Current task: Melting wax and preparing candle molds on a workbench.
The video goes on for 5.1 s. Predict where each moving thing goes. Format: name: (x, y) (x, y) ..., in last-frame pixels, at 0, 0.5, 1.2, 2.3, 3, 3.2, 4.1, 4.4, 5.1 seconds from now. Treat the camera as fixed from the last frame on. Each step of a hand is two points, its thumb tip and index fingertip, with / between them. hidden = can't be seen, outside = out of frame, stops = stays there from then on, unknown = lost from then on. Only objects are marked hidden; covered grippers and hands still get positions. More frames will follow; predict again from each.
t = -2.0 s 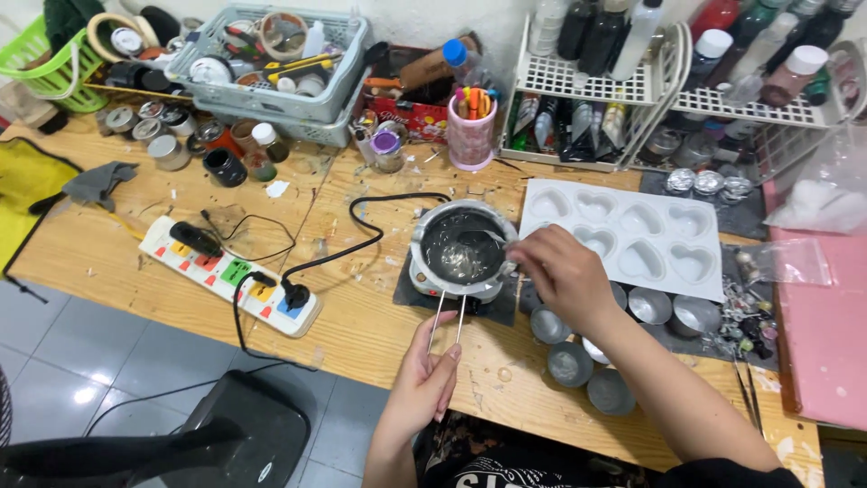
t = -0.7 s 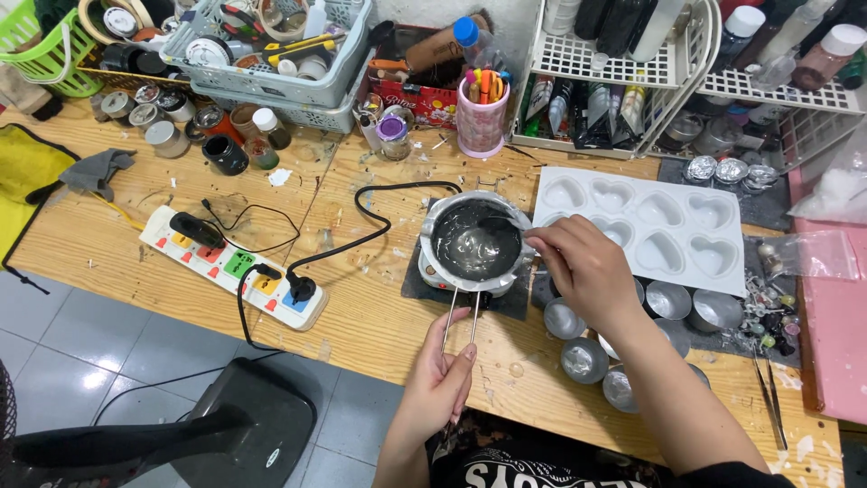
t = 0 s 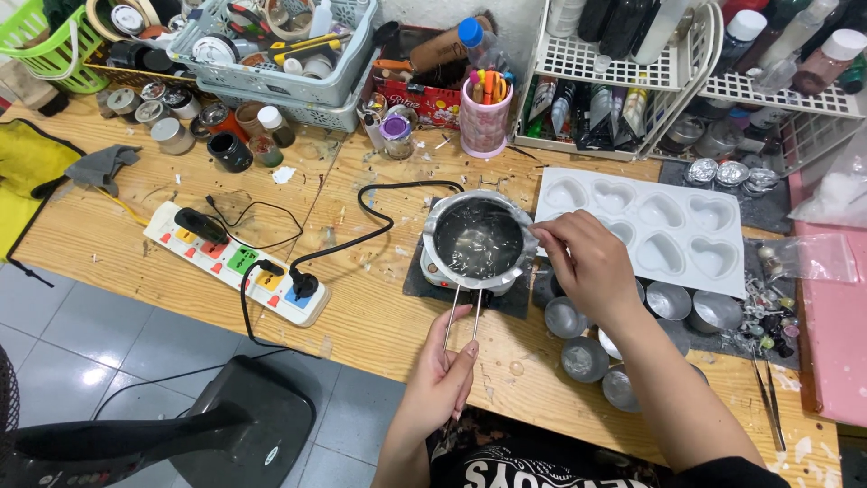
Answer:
metal spoon: (528, 232) (515, 243) (518, 246) (520, 253) (523, 245) (522, 262) stops
right hand: (542, 233)/(538, 232) (553, 233)/(541, 235) (532, 249)/(533, 246) (563, 248)/(548, 250) (542, 260)/(541, 256) (538, 265)/(532, 261) (557, 249)/(539, 256) (551, 263)/(538, 264) (561, 256)/(540, 263)

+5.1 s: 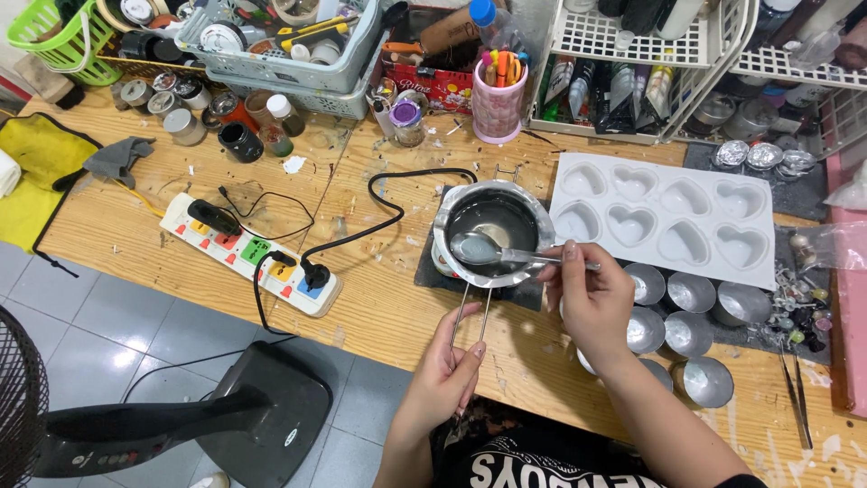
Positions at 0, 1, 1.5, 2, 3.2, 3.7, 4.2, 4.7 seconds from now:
metal spoon: (523, 256) (510, 266) (533, 237) (519, 243) (514, 249) (532, 227) (486, 204) (458, 242)
left hand: (482, 348)/(478, 308) (481, 344)/(478, 314) (482, 344)/(478, 315) (480, 342)/(478, 313) (481, 339)/(477, 328) (484, 340)/(479, 327) (478, 340)/(481, 306) (461, 340)/(471, 306)
right hand: (568, 249)/(547, 256) (552, 268)/(536, 264) (559, 240)/(557, 239) (537, 237)/(533, 235) (525, 256)/(540, 258) (545, 206)/(553, 214) (476, 164)/(498, 175) (468, 241)/(463, 237)

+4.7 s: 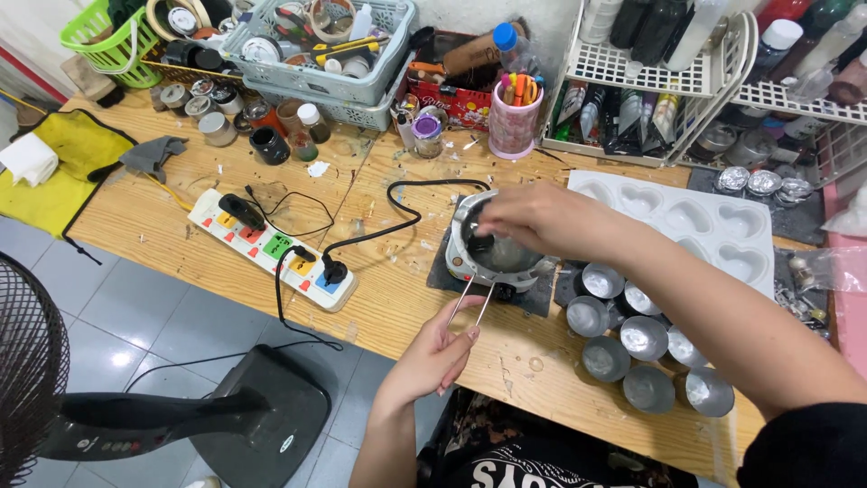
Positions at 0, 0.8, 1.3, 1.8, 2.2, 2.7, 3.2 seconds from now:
metal melting pot with wire handle: (501, 244) (510, 237) (508, 237) (508, 225) stops
metal spoon: (481, 236) (551, 227) (565, 219) (552, 236) (564, 211) (535, 243) (562, 222)
left hand: (477, 333)/(487, 302) (499, 337)/(502, 310) (503, 335)/(504, 308) (509, 319)/(510, 297) stops
right hand: (491, 235)/(486, 231) (570, 213)/(565, 216) (603, 218)/(587, 218) (569, 222)/(559, 229) (582, 217)/(576, 213) (549, 239)/(550, 245) (572, 222)/(571, 220)

